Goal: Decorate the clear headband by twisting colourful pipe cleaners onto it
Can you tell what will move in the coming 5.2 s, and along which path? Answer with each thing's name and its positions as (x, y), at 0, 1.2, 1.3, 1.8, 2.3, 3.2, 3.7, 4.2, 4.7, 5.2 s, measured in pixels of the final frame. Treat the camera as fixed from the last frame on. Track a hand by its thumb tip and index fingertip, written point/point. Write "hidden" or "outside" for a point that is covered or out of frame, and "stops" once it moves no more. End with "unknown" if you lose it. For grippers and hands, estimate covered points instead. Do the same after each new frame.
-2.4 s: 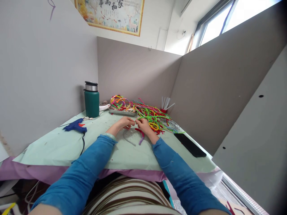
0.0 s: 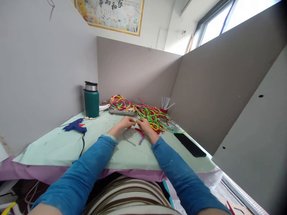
left hand: (137, 125)/(135, 125) (137, 122)/(135, 121) (136, 120)/(134, 121) (136, 119)/(135, 119) (133, 121)/(134, 121) (134, 119)/(135, 119) (135, 120)/(134, 121) (136, 120)/(135, 121) (135, 119)/(135, 119) (134, 120)/(134, 121)

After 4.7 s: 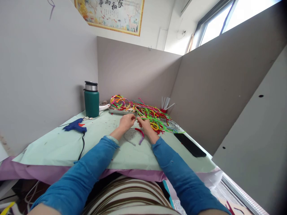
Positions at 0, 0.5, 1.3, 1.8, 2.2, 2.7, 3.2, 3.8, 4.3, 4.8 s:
left hand: (135, 119)/(135, 119) (134, 120)/(134, 121) (133, 121)/(134, 123) (135, 121)/(136, 123) (138, 122)/(137, 123) (139, 120)/(137, 122) (138, 119)/(135, 122) (136, 123)/(135, 126) stops

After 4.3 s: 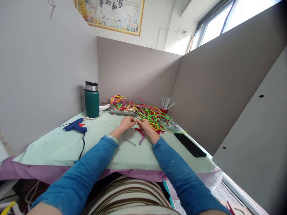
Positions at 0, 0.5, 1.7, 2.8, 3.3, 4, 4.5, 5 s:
clear headband partly wrapped in red, pink and purple: (136, 129) (136, 129) (138, 127) (138, 126) (139, 124) (140, 122) stops

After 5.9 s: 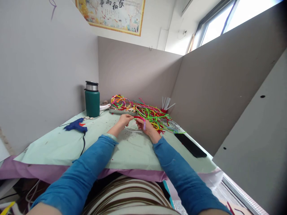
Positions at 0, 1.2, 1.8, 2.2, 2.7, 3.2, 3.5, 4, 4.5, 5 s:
clear headband partly wrapped in red, pink and purple: (136, 118) (137, 117) (136, 116) (137, 116) (137, 117) (136, 117) (136, 118) (136, 118) (136, 122) (136, 124)
green pipe cleaner: (145, 113) (143, 112) (143, 112) (143, 112) (144, 112) (146, 116) (147, 118) (148, 121) (150, 133) (149, 135)
left hand: (135, 117)/(134, 119) (135, 116)/(135, 117) (135, 116)/(135, 115) (135, 116)/(136, 115) (136, 117)/(135, 116) (134, 117)/(135, 117) (134, 117)/(135, 119) (136, 116)/(135, 120) (138, 121)/(135, 124) (139, 122)/(135, 125)

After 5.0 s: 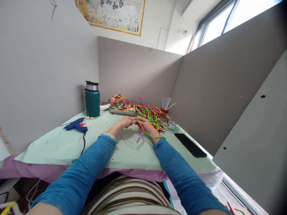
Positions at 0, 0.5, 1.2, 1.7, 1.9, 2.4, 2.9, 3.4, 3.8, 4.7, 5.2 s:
green pipe cleaner: (149, 135) (148, 135) (146, 134) (143, 130) (142, 130) (141, 115) stops
right hand: (136, 121)/(134, 119) (137, 121)/(135, 121) (137, 119)/(135, 121) (138, 117)/(135, 120) (138, 118)/(136, 119) (142, 114)/(139, 120) (136, 120)/(136, 122) stops

